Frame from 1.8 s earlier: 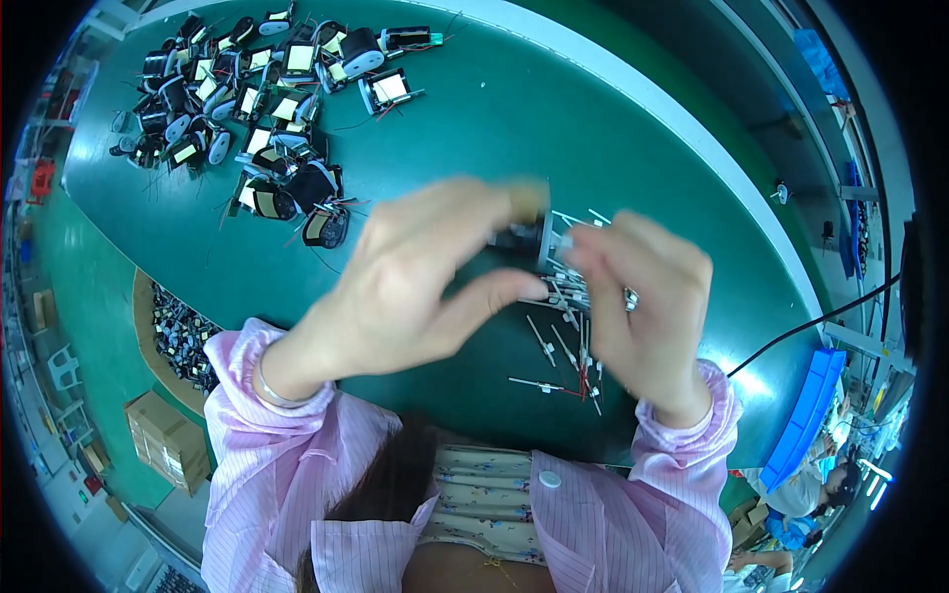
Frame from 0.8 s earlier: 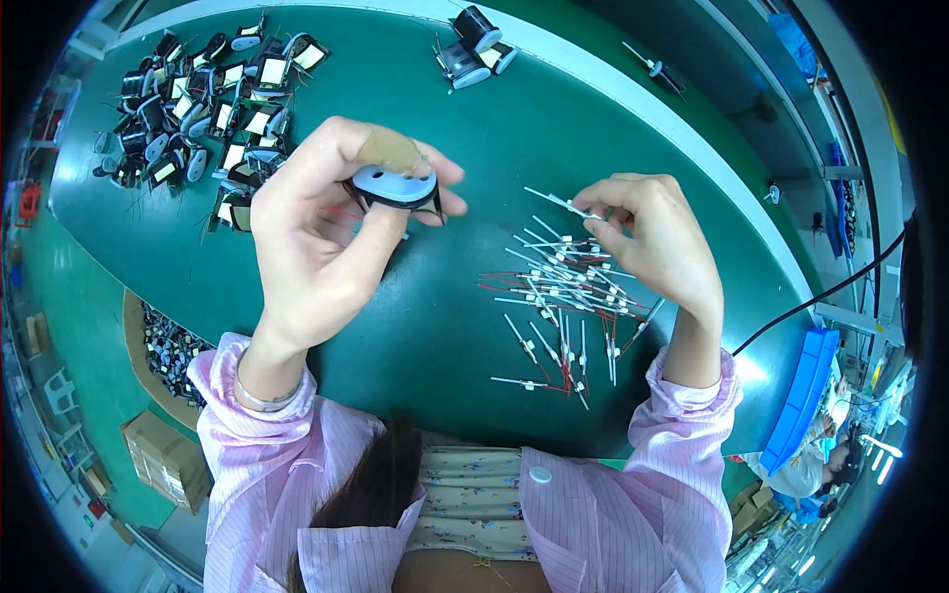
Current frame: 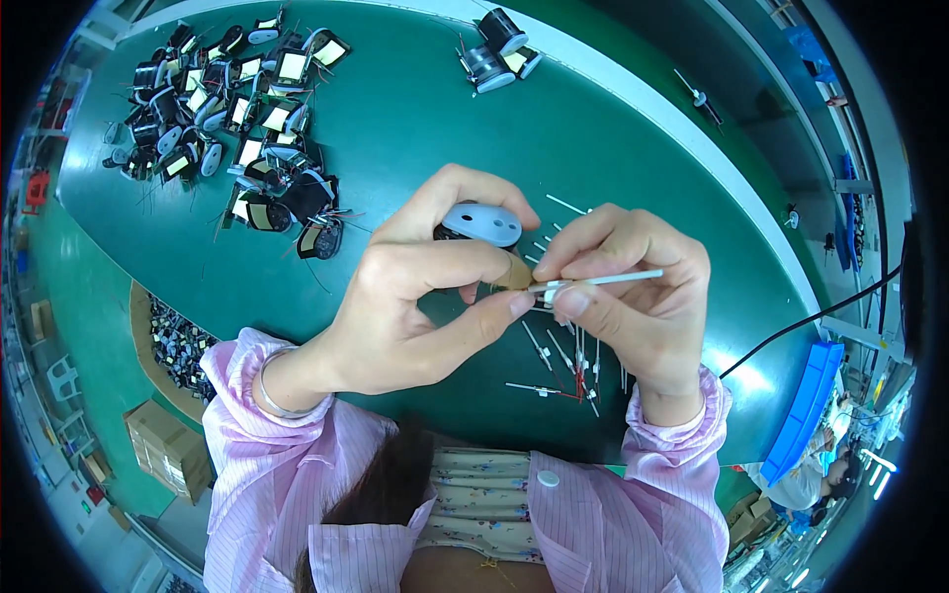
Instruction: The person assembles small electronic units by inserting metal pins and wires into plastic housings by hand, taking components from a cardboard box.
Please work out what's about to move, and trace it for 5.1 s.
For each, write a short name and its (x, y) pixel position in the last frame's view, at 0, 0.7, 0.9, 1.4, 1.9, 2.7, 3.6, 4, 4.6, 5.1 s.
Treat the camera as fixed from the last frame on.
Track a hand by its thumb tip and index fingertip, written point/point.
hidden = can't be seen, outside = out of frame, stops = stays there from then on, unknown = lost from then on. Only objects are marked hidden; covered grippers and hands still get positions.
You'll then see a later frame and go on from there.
black housing with grey cap: (479, 227) (452, 223) (469, 276) (472, 293) (468, 294) (484, 285) (503, 271) (485, 293) (533, 330) (744, 103)
black housing with grey cap: (501, 31) (501, 31) (501, 31) (501, 31) (501, 31) (501, 31) (501, 31) (501, 31) (501, 31) (498, 72)
metal pin with red wire: (581, 283) (647, 273) (682, 271) (659, 320) (622, 341) (611, 341) (594, 305) (562, 278) (565, 337) hidden
left hand: (513, 299)/(515, 294) (494, 290)/(514, 247) (497, 281)/(471, 125) (470, 279)/(428, 205) (477, 269)/(456, 149) (500, 273)/(492, 174) (500, 288)/(526, 188) (511, 328)/(528, 244) (516, 372)/(528, 306) (512, 63)/(547, 26)
right hand: (562, 291)/(584, 277) (561, 296)/(568, 279) (593, 294)/(599, 275) (567, 309)/(579, 298) (543, 308)/(565, 306) (548, 300)/(555, 286) (547, 272)/(556, 249) (547, 285)/(550, 268) (562, 347)/(571, 340) (719, 124)/(727, 124)

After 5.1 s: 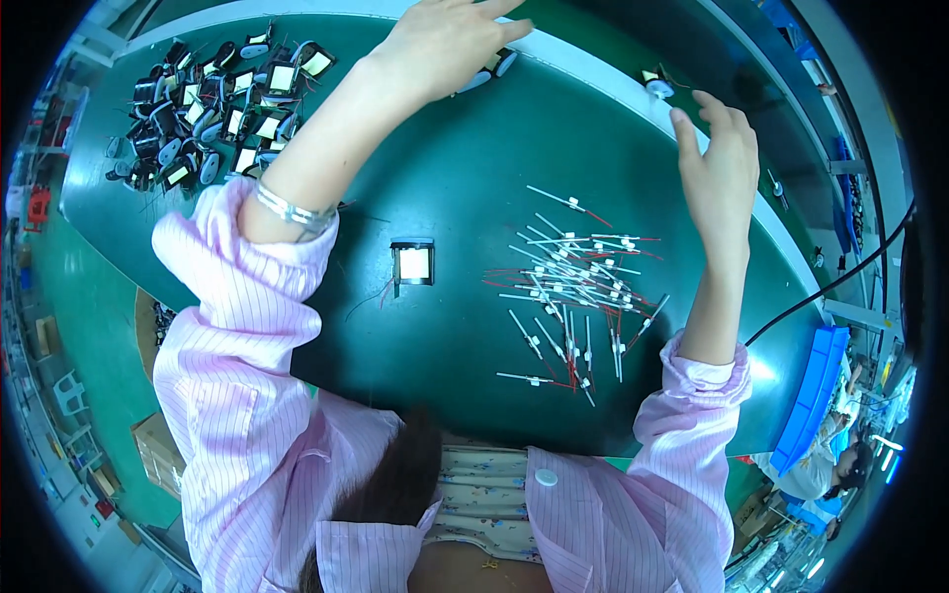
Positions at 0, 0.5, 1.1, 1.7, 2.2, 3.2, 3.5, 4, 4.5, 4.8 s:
black housing with grey cap: (463, 74) (460, 119) (435, 204) (430, 250) (438, 233) (468, 254) (466, 252) (462, 248) (468, 259) (474, 265)
metal pin with red wire: (571, 203) (575, 192) (561, 210) (548, 235) (574, 238) (610, 272) (594, 281) (576, 289) (582, 300) (578, 323)
left hand: (489, 64)/(519, 26) (441, 99)/(459, 83) (476, 211)/(504, 210) (477, 278)/(488, 272) (474, 278)/(485, 274) (513, 297)/(488, 136) (514, 299)/(488, 137) (514, 315)/(494, 151) (516, 338)/(513, 207) (517, 327)/(515, 214)
right hand: (693, 105)/(702, 105) (591, 199)/(591, 194) (580, 215)/(575, 202) (565, 259)/(572, 234) (511, 280)/(510, 261) (546, 282)/(558, 272) (540, 279)/(554, 265) (539, 281)/(545, 261) (542, 285)/(551, 265) (538, 290)/(556, 282)

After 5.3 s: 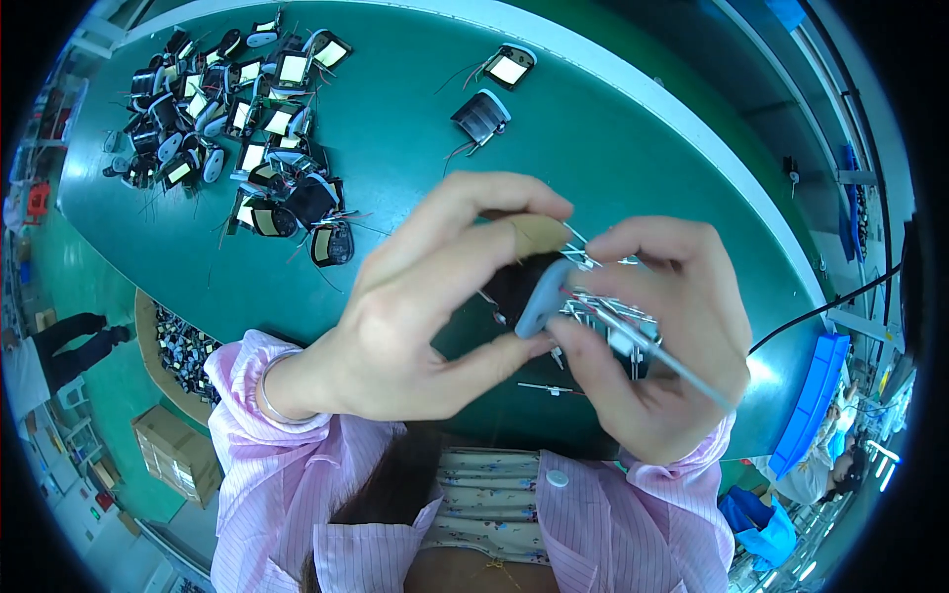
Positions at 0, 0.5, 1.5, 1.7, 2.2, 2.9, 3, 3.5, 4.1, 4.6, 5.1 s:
black housing with grey cap: (531, 291) (524, 293) (686, 62) stops
black housing with grey cap: (480, 117) (480, 117) (488, 109) (538, 132) (545, 265) (510, 251) (506, 236) (516, 240) (576, 307) (576, 314) (564, 281)
metal pin with red wire: (630, 334) (594, 298) hidden hidden hidden hidden hidden hidden hidden hidden hidden
metal pin with red wire: hidden hidden hidden (618, 259) (629, 265) (642, 259) (640, 257) (649, 275) (717, 345) (699, 352) (647, 313)
left hand: (541, 341)/(555, 237) (542, 352)/(547, 256) (476, 133)/(492, 101) (516, 148)/(538, 114) (573, 278)/(584, 285) (545, 315)/(547, 308) (538, 305)/(540, 295) (534, 310)/(548, 292) (535, 299)/(571, 121) (511, 295)/(576, 145) (541, 298)/(570, 170)
right hand: (574, 328)/(596, 298) (603, 303)/(605, 292) (620, 233)/(618, 221) (612, 258)/(608, 244) (628, 275)/(630, 246) (608, 295)/(610, 248) (580, 305)/(582, 260) (586, 303)/(587, 292) (631, 329)/(647, 307) (617, 336)/(634, 314) (599, 309)/(615, 272)

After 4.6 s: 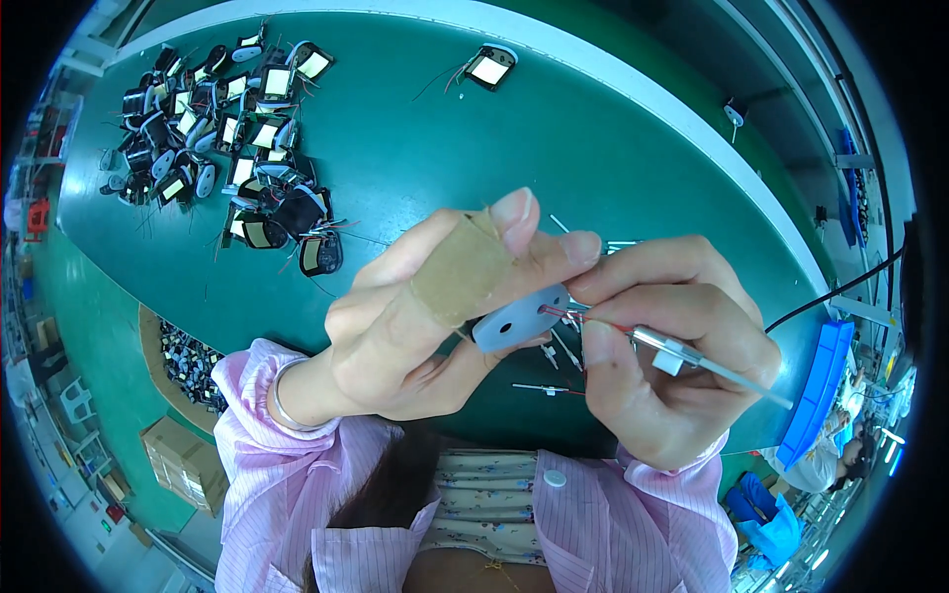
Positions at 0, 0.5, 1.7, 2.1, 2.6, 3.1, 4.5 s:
black housing with grey cap: (516, 317) (521, 283) (521, 270) (709, 54) stops
black housing with grey cap: (489, 67) (489, 67) (489, 67) (502, 109) (520, 179) (441, 201) (456, 219)
metal pin with red wire: (676, 350) (621, 311) (566, 272) hidden hidden hidden hidden
metal pin with red wire: hidden hidden (575, 245) (575, 245) (592, 229) (565, 247) (572, 248)
left hand: (489, 297)/(508, 146) (517, 299)/(533, 170) (524, 300)/(548, 242) (469, 53)/(512, 9) (521, 178)/(528, 151) (447, 199)/(454, 158) (500, 300)/(504, 300)
right hand: (588, 336)/(605, 313) (572, 308)/(583, 270) (582, 285)/(584, 274) (633, 153)/(639, 141) (592, 226)/(593, 221) (588, 245)/(581, 228) (566, 274)/(571, 221)

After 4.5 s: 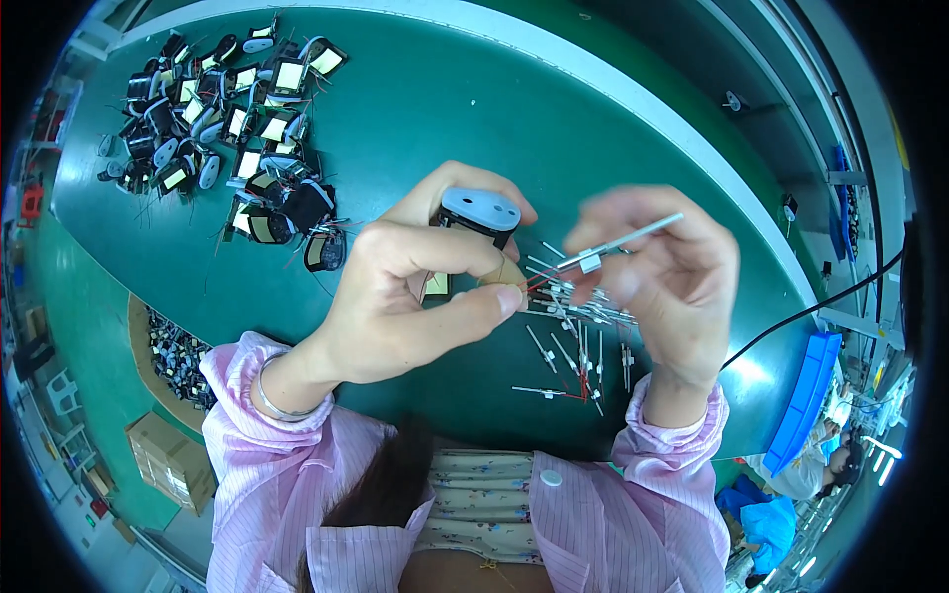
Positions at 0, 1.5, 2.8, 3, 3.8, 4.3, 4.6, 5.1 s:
black housing with grey cap: (476, 222) (507, 295) (529, 284) (516, 263) (511, 302) (548, 181) (706, 63) (706, 63)
black housing with grey cap: (436, 285) (436, 285) (436, 285) (436, 285) (436, 285) (436, 285) (431, 283) (395, 296)
metal pin with red wire: (593, 255) (654, 329) (595, 311) (615, 304) (562, 306) (590, 164) hidden hidden
left hand: (513, 303)/(516, 304) (494, 285)/(503, 146) (499, 277)/(523, 189) (500, 310)/(540, 207) (525, 339)/(524, 282) (471, 248)/(475, 169) (411, 282)/(423, 253) (370, 302)/(335, 263)
right hand: (580, 279)/(587, 230) (588, 323)/(595, 306) (552, 304)/(559, 283) (562, 322)/(566, 277) (573, 334)/(570, 295) (605, 169)/(598, 159) (648, 159)/(652, 142) (629, 241)/(631, 229)

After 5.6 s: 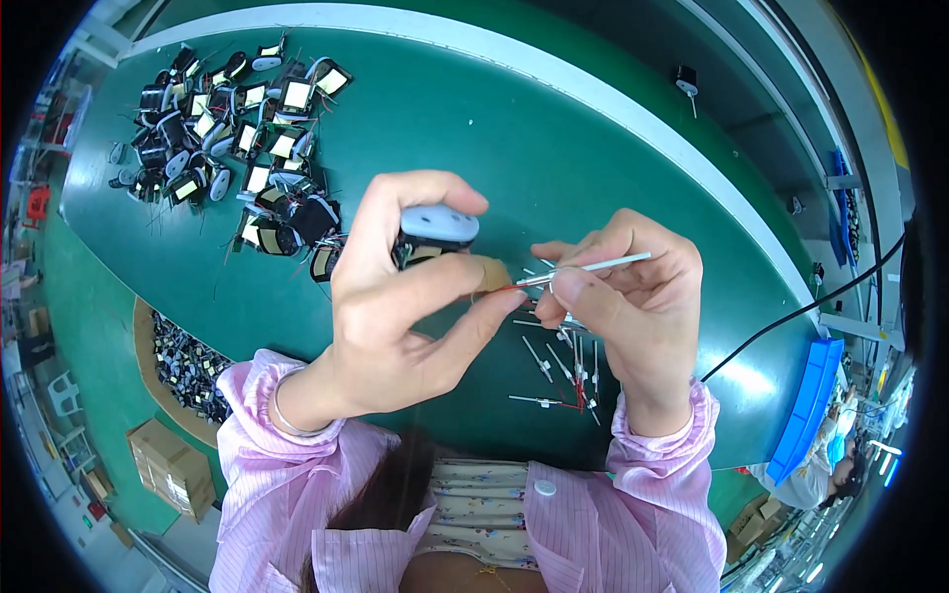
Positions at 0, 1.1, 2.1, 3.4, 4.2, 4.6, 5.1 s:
black housing with grey cap: (434, 234) (432, 248) (492, 299) (498, 307) (507, 304) (494, 300) (507, 300)
metal pin with red wire: (566, 273) (595, 299) (656, 333) (635, 347) (590, 342) (580, 312) (573, 296)
left hand: (496, 300)/(492, 281) (488, 311)/(498, 291) (501, 306)/(468, 187) (493, 305)/(479, 217) (502, 305)/(518, 230) (509, 335)/(539, 251) (543, 346)/(545, 248)
right hand: (555, 289)/(570, 279) (525, 317)/(536, 307) (573, 318)/(595, 311) (553, 328)/(581, 321) (535, 314)/(559, 297) (545, 332)/(547, 283) (567, 304)/(578, 287)

